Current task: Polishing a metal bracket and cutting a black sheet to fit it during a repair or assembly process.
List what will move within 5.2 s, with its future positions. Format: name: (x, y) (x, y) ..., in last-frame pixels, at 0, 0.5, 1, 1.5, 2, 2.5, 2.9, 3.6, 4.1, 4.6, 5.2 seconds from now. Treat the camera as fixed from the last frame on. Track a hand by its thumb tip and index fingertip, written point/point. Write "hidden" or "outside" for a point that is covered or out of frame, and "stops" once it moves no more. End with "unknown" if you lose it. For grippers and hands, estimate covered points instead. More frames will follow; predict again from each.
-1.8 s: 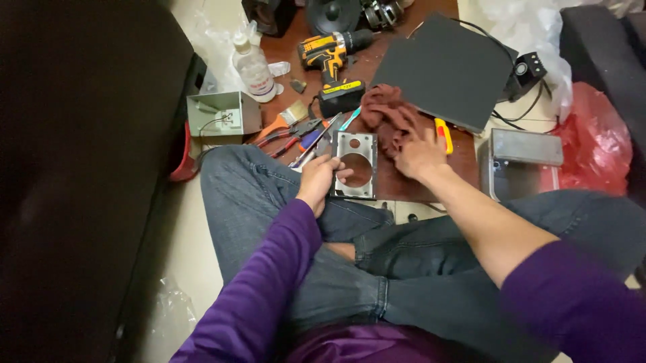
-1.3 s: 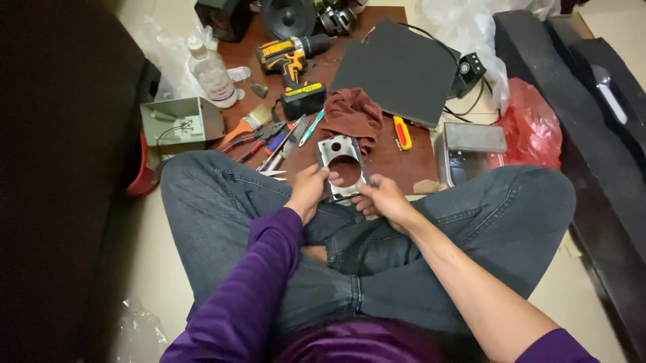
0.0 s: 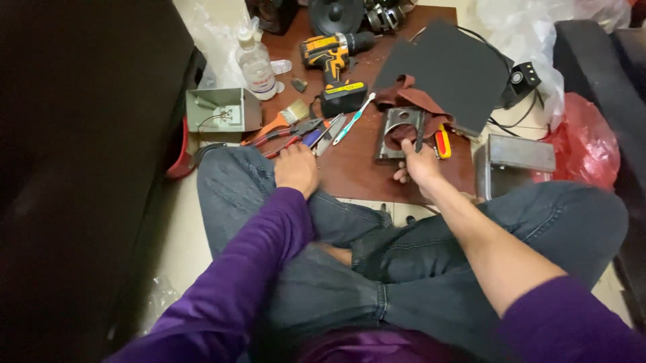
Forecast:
metal bracket with round holes: (401, 134) (389, 177) (442, 143) (397, 162) (397, 164) (395, 165) (397, 163) (397, 163) (404, 159) (398, 161) (384, 156)
reddish-brown cloth: (414, 107) (397, 123) (441, 107) (432, 111) stops
long thin screwdriver: (316, 141) (312, 138) (291, 120) (299, 138) (296, 137) (295, 132) (295, 129) (310, 139) stops
left hand: (307, 161)/(302, 154) (303, 156)/(298, 155) (295, 132)/(290, 133) (307, 167)/(305, 160) (299, 160)/(293, 156) (291, 150)/(291, 155) (292, 138)/(283, 135) (294, 148)/(279, 137) (294, 148)/(279, 135) (320, 166)/(313, 160) (314, 165)/(310, 162)
right hand: (407, 142)/(406, 152) (387, 182)/(387, 187) (427, 159)/(418, 165) (398, 171)/(393, 185) (394, 174)/(391, 192) (392, 176)/(388, 192) (396, 175)/(393, 187) (395, 178)/(393, 190) (403, 176)/(404, 181) (397, 180)/(397, 182) (392, 176)/(396, 174)

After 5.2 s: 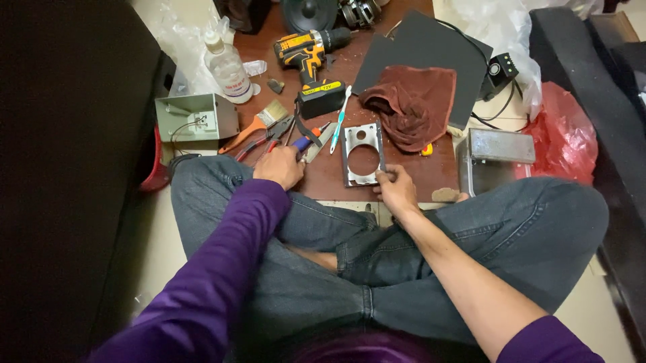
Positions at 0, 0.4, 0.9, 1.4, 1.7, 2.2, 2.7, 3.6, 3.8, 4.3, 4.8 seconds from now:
metal bracket with round holes: (362, 155) (359, 163) (374, 162) stops
reddish-brown cloth: (412, 106) (412, 106) (412, 106) (412, 106) (412, 106) (412, 106) (449, 96) (428, 155) (428, 155) (415, 153) (428, 87)
large black sandpaper sheet: (426, 63) (426, 63) (426, 63) (426, 63) (426, 63) (434, 62) (490, 34) (379, 134) (340, 107) (326, 110) (332, 138)
left hand: (298, 165)/(294, 162) (290, 156)/(283, 150) (286, 162)/(279, 150) (285, 152)/(263, 137) (277, 152)/(259, 139) (281, 147)/(268, 143) (288, 156)/(280, 151) (329, 153)/(333, 142) (316, 131)/(310, 132) (291, 118)/(282, 132) (287, 136)/(291, 136)
right hand: (379, 172)/(383, 170) (383, 176)/(383, 173) (432, 137)/(430, 136) (461, 113)/(460, 123) (474, 114)/(464, 121) (468, 114)/(461, 119) (534, 72)/(515, 65) (425, 115)/(425, 117) (448, 101)/(451, 108) (414, 173)/(427, 120) (423, 96)/(435, 94)

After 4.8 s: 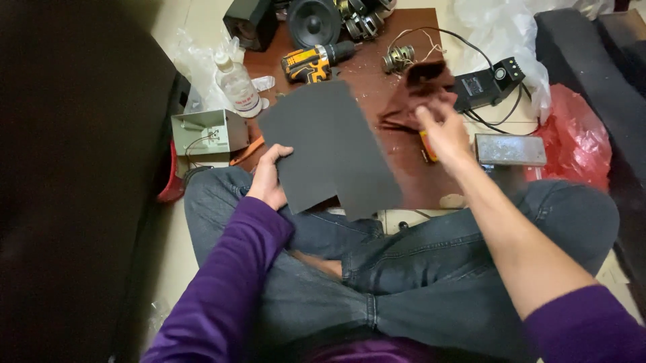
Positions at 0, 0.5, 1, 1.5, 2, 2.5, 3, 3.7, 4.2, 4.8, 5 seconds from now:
reddish-brown cloth: (419, 98) (404, 79) stops
large black sandpaper sheet: (330, 149) (400, 148) (419, 143) (392, 160) (407, 146) (400, 148) (404, 149) (405, 131) (405, 128) (403, 132) (400, 135)
red-handled scissors: hidden hidden hidden (273, 138) (285, 148) (288, 148) (293, 150) (349, 213) (359, 215) (367, 210) (372, 206)
left hand: (287, 149)/(291, 149) (301, 154)/(297, 152) (288, 173)/(282, 165) (273, 130)/(270, 125) (284, 153)/(278, 163) (284, 163)/(277, 163) (289, 163)/(283, 159) (359, 220)/(351, 232) (369, 234)/(361, 237) (377, 231)/(368, 234) (383, 227)/(372, 231)
right hand: (417, 106)/(430, 104) (427, 139)/(431, 140) (452, 136)/(466, 125) (431, 155)/(433, 148) (446, 146)/(457, 146) (420, 149)/(433, 151) (435, 148)/(445, 154) (436, 137)/(455, 141) (436, 137)/(448, 138) (434, 143)/(447, 139) (432, 145)/(440, 141)

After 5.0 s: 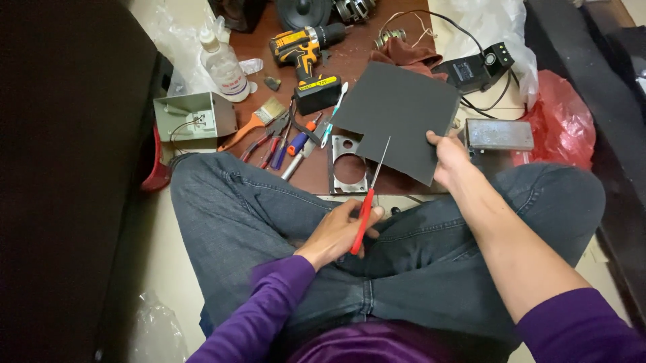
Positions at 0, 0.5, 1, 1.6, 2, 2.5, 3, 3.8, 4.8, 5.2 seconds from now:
large black sandpaper sheet: (398, 120) (395, 123) (392, 122) (393, 123) (401, 106) (429, 90) (422, 125) (419, 134) stops
red-handled scissors: (371, 191) (370, 190) (372, 187) (372, 184) (371, 184) (361, 173) (363, 157) (358, 159) stops
small black sandpaper piece: hidden hidden hidden hidden hidden hidden (341, 125) (340, 128) (340, 128) (322, 140)
left hand: (383, 212)/(371, 216) (380, 214)/(370, 214) (381, 212)/(371, 210) (382, 210)/(371, 208) (383, 210)/(371, 207) (381, 191)/(359, 193) (383, 170)/(372, 179) (374, 172)/(361, 179) (372, 176)/(359, 179) (369, 179)/(357, 179)
right hand: (431, 130)/(438, 126) (427, 132)/(434, 129) (424, 135)/(430, 131) (423, 136)/(429, 133) (432, 124)/(438, 123) (421, 141)/(434, 122) (402, 173)/(397, 172) (393, 179)/(389, 176) stops

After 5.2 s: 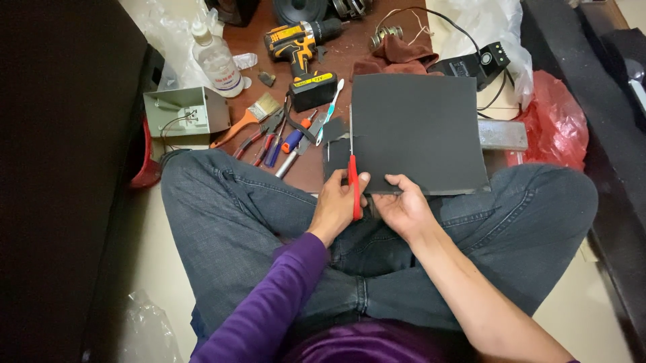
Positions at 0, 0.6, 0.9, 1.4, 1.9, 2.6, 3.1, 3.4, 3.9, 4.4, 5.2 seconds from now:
metal bracket with round holes: (332, 164) (332, 164) (332, 164) (353, 145) (371, 158) (397, 157) (386, 153) (383, 154) (385, 153) (394, 161) (388, 162)
large black sandpaper sheet: (417, 132) (466, 50) (441, 51) stops
red-handled scissors: (352, 157) (291, 124) (263, 113) stops
small black sandpaper piece: (334, 130) (334, 130) (334, 130) (330, 138) (360, 126) (396, 134) (394, 136) (391, 140) (391, 138) hidden hidden
left hand: (366, 177)/(354, 178) (304, 145)/(284, 142) (278, 134)/(253, 123) (325, 163)/(328, 142) (341, 147)/(336, 140) (366, 165)/(361, 146) (365, 170)/(365, 147) (363, 175)/(368, 152) (364, 180)/(368, 148) (360, 172)/(374, 142) (363, 180)/(371, 146)
right hand: (390, 175)/(385, 171) (432, 73)/(420, 89) (352, 148)/(382, 138) (348, 184)/(376, 144) (360, 195)/(380, 153) (361, 193)/(379, 151) (370, 192)/(380, 151) (369, 192)/(381, 151) (366, 190)/(380, 150) (365, 194)/(378, 160) (366, 195)/(376, 159)

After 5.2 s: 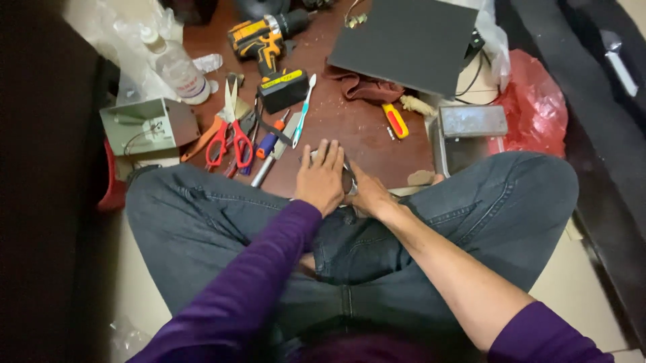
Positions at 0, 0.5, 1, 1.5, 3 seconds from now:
small black sandpaper piece: hidden (333, 170) (294, 157) (325, 180) (324, 191)
left hand: (335, 184)/(340, 148) (345, 193)/(348, 169) (294, 157)/(297, 151) (317, 185)/(330, 178) (316, 201)/(325, 189)
right hand: (341, 198)/(348, 160) (343, 194)/(351, 161) (347, 160)/(356, 179) (360, 163)/(362, 182) (356, 167)/(367, 191)

